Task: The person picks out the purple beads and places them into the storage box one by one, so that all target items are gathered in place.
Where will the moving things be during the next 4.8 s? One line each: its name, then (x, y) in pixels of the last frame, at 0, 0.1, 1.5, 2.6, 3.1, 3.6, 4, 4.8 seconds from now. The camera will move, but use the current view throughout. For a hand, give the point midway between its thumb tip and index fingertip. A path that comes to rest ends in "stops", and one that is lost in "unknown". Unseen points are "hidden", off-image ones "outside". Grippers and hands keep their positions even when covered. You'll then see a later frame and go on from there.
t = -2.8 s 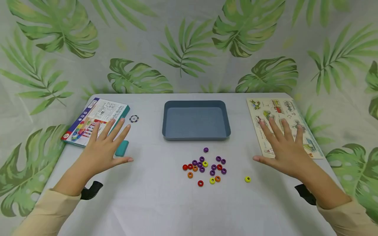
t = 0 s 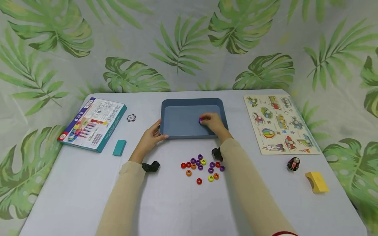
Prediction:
purple bead: hidden hidden (222, 159) (210, 117) (207, 121) stops
purple bead: (217, 158) (217, 158) (217, 158) (217, 158) (217, 158) (217, 158) (217, 158) (216, 150)
right hand: (202, 120) (203, 120) (224, 157) (212, 117) (209, 120) (210, 122) (218, 148) (217, 149)

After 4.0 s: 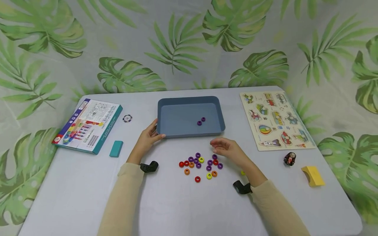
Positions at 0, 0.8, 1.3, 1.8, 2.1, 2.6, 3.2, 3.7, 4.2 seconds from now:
purple bead: (214, 157) (213, 148) (205, 117) (202, 122) stops
purple bead: (198, 155) (198, 155) (198, 155) (198, 155) (198, 155) (198, 155) (197, 154) (198, 134) (200, 118)
right hand: (215, 146) (214, 147) (209, 118) (205, 121) (204, 119) (201, 142) (199, 154) (200, 134) (202, 115)

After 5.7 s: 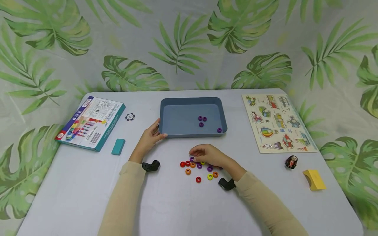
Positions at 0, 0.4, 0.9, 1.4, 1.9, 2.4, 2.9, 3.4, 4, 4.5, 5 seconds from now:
purple bead: (192, 159) (192, 160) (196, 128) (204, 121) (210, 122) (218, 122) stops
purple bead: (197, 160) (197, 160) (197, 160) (197, 160) (197, 160) (197, 160) (198, 160) (199, 132) (203, 122) (209, 126) (217, 132)
right hand: (194, 156) (193, 159) (199, 128) (206, 119) (204, 118) (199, 148) (199, 158) (201, 133) (205, 120) (203, 119) (199, 151)

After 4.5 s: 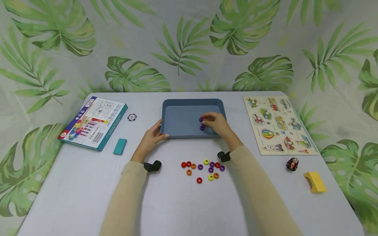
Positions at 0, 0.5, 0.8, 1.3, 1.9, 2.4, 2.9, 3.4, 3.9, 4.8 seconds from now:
purple bead: (211, 127) (218, 133) hidden hidden hidden hidden hidden hidden hidden hidden
purple bead: (200, 167) (200, 167) (200, 167) (200, 166) (203, 129) (205, 123) stops
purple bead: (222, 168) (222, 168) (222, 168) (222, 168) (222, 168) (222, 168) (222, 168) (222, 168) (223, 168) (211, 125)
right hand: (204, 120) (201, 152) (200, 164) (200, 166) (205, 130) (207, 122) (207, 122) (219, 153) (224, 167) (213, 125)

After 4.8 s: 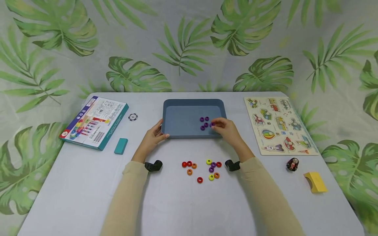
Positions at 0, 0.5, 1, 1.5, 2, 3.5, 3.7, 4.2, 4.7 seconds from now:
purple bead: (214, 165) (214, 165) (214, 165) (214, 165) (214, 164) (210, 122) (212, 124) (218, 133) (218, 133)
right hand: (214, 125) (210, 126) (209, 127) (214, 156) (215, 163) (211, 120) (210, 121) (214, 156) (212, 170)

